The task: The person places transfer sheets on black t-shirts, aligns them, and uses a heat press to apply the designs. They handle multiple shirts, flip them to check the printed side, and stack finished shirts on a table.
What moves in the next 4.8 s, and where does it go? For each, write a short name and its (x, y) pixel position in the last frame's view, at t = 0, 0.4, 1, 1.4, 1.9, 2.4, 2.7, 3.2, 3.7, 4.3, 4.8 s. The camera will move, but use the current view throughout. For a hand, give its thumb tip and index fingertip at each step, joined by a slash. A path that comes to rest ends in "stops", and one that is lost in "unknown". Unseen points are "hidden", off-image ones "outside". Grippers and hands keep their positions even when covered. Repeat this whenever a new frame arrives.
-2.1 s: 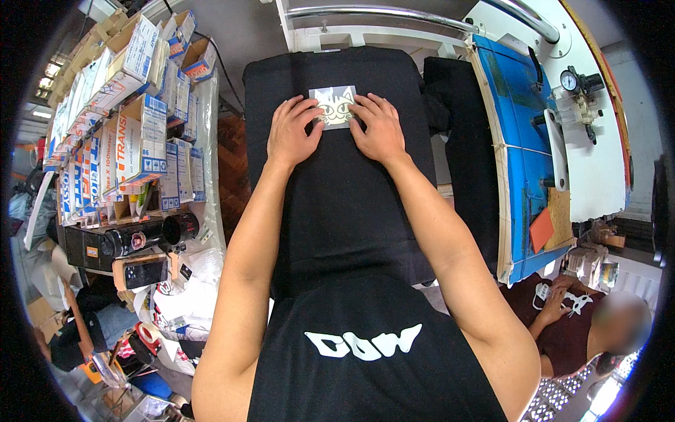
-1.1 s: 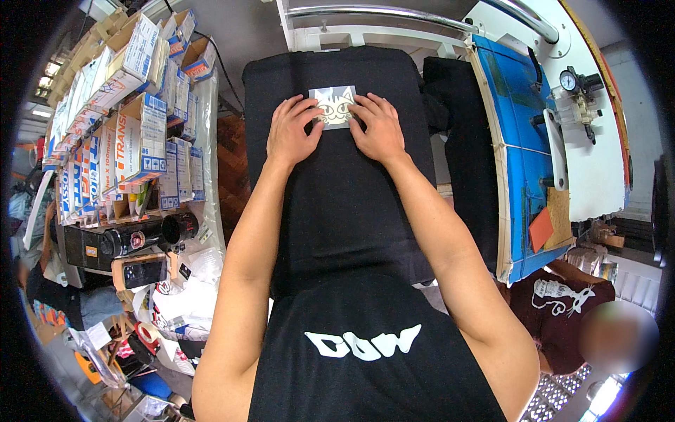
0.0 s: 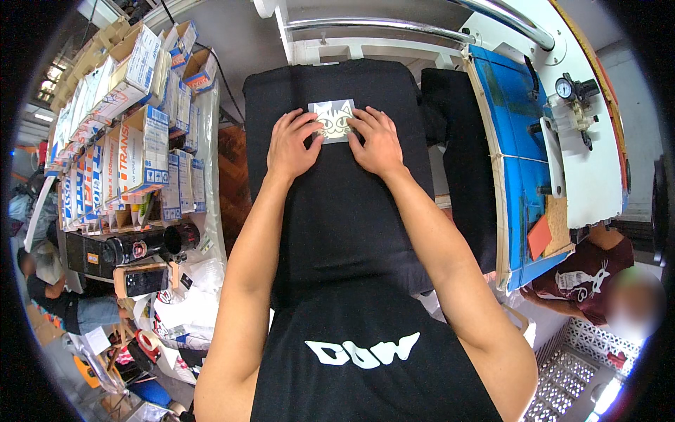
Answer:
plain black t-shirt: (337, 183) (337, 183) (337, 183) (337, 183) (340, 179) (338, 178) (337, 179) (336, 178) (337, 179) (341, 177) (351, 192)
left hand: (320, 137)/(319, 125) (320, 137)/(320, 125) (319, 138)/(320, 125) (320, 133)/(322, 124) (250, 164)/(271, 169) (191, 141)/(211, 131) (188, 149)/(208, 137) (189, 143)/(208, 129) (184, 140)/(202, 127) (225, 155)/(220, 156) (308, 152)/(305, 139)
right hand: (352, 134)/(351, 119) (351, 134)/(350, 119) (351, 134)/(350, 120) (351, 131)/(351, 120) (428, 141)/(408, 153) (447, 116)/(439, 113) (455, 116)/(447, 112) (456, 115)/(447, 111) (458, 115)/(450, 111) (438, 131)/(450, 127) (524, 186)/(525, 183)

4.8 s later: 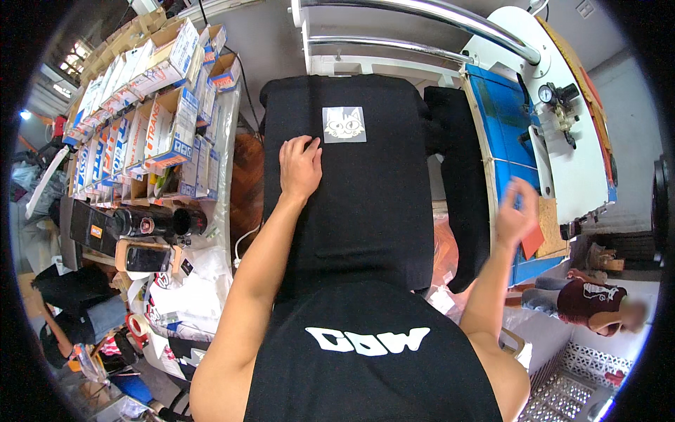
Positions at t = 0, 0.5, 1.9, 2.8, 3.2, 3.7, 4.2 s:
blue and white heat press head: (528, 156) (529, 155) (526, 157) (526, 154) (524, 152) (475, 156) (414, 163)
left hand: (319, 151)/(317, 139) (320, 150)/(319, 138) (324, 153)/(325, 143) (324, 152)/(323, 141) (325, 151)/(325, 141) (323, 149)/(322, 138) (233, 198)/(233, 189)
right hand: (513, 185)/(514, 182) (566, 214)/(565, 221) (557, 214)/(568, 222) (558, 214)/(567, 217) (552, 220)/(561, 221) (495, 244)/(539, 237) (409, 259)/(509, 247)

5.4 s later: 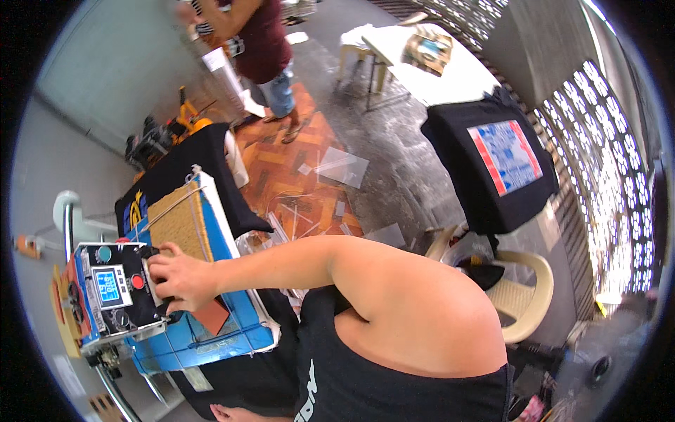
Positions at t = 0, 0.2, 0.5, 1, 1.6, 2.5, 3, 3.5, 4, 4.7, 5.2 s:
cat face transfer sheet: (197, 379) (197, 379) (197, 379) (197, 379) (181, 360) (183, 356) stops
blue and white heat press head: (163, 290) (153, 277) (150, 263) (145, 207) (145, 207) (145, 207) (145, 207) (145, 207) (145, 207) (145, 210) (152, 259)
left hand: (215, 404)/(212, 404) (201, 391)/(198, 388) (222, 396)/(219, 393) (225, 388)/(219, 387) (194, 365)/(191, 365) (196, 360)/(193, 361) (196, 360)/(193, 361) (196, 359)/(193, 360) (195, 366)/(192, 366) (205, 361)/(200, 362) (204, 375)/(202, 375)
right hand: (174, 313)/(162, 294) (170, 311)/(155, 291) (161, 287)/(147, 264) (176, 289)/(168, 287) (182, 345)/(179, 345) (186, 344)/(182, 343) (187, 343)/(182, 343) (187, 342)/(182, 341) (161, 334)/(159, 331) (147, 182)/(155, 163) (165, 258)/(158, 244)

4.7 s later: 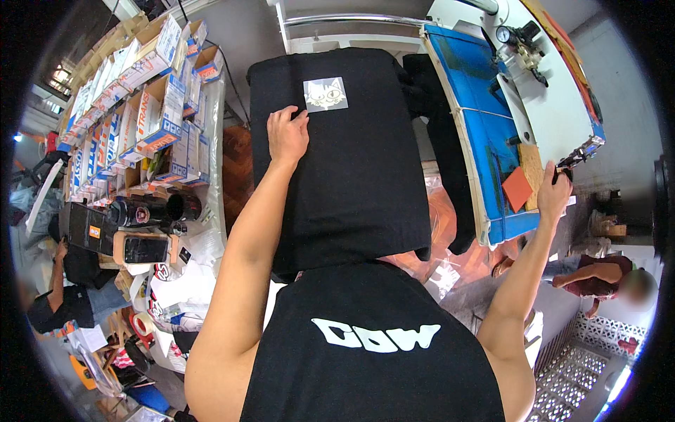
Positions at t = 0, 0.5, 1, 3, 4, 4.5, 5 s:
blue and white heat press head: (502, 114) (468, 116) (363, 132) hidden hidden hidden hidden
black Super Car Killer t-shirt: hidden hidden (539, 193) (484, 394) (462, 382) (485, 377) (514, 404)
clear plastic film sheet: hidden hidden hidden (505, 398) (505, 398) (521, 395) (585, 384)
left hand: (305, 120)/(305, 112) (286, 115)/(286, 109) (189, 188)/(192, 180) (499, 412)/(497, 411) (496, 362)/(495, 360) (525, 348)/(520, 349) (573, 379)/(569, 382)
right hand: (549, 163)/(554, 172) (497, 180)/(512, 176) (365, 209)/(428, 139) unknown

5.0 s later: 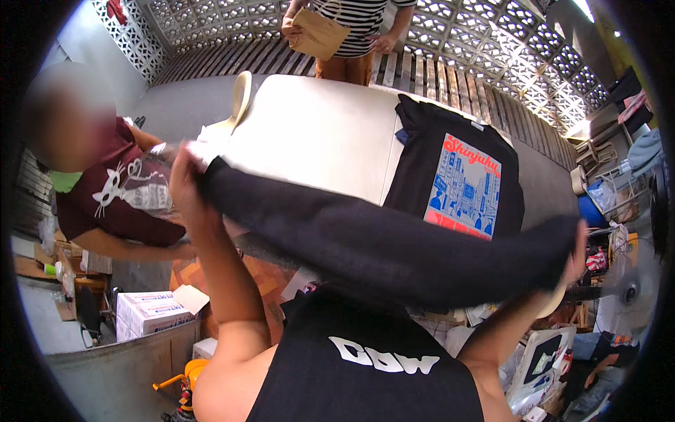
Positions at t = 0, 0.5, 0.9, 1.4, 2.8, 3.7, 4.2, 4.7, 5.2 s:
black Super Car Killer t-shirt: (374, 248) (356, 71) (321, 156) (331, 169) (326, 157) (317, 153) stops
clear plastic film sheet: (158, 179) (93, 87) (150, 135) (216, 173) (186, 113) (219, 140) hidden hidden hidden
left hand: (189, 148)/(201, 148) (100, 83)/(110, 84) (201, 181)/(206, 186) (247, 218)/(251, 222) (203, 127)/(206, 125) (210, 157)/(212, 165) (231, 129)/(231, 124) (397, 226)/(408, 217) (397, 228)/(410, 216)
right hand: (567, 214)/(551, 203) (579, 128)/(562, 113) (412, 212)/(411, 217) (392, 243)/(396, 251) (346, 216)/(351, 218) (329, 212)/(339, 215) (430, 216)/(448, 209) (408, 229)/(422, 212) (426, 212)/(427, 204)

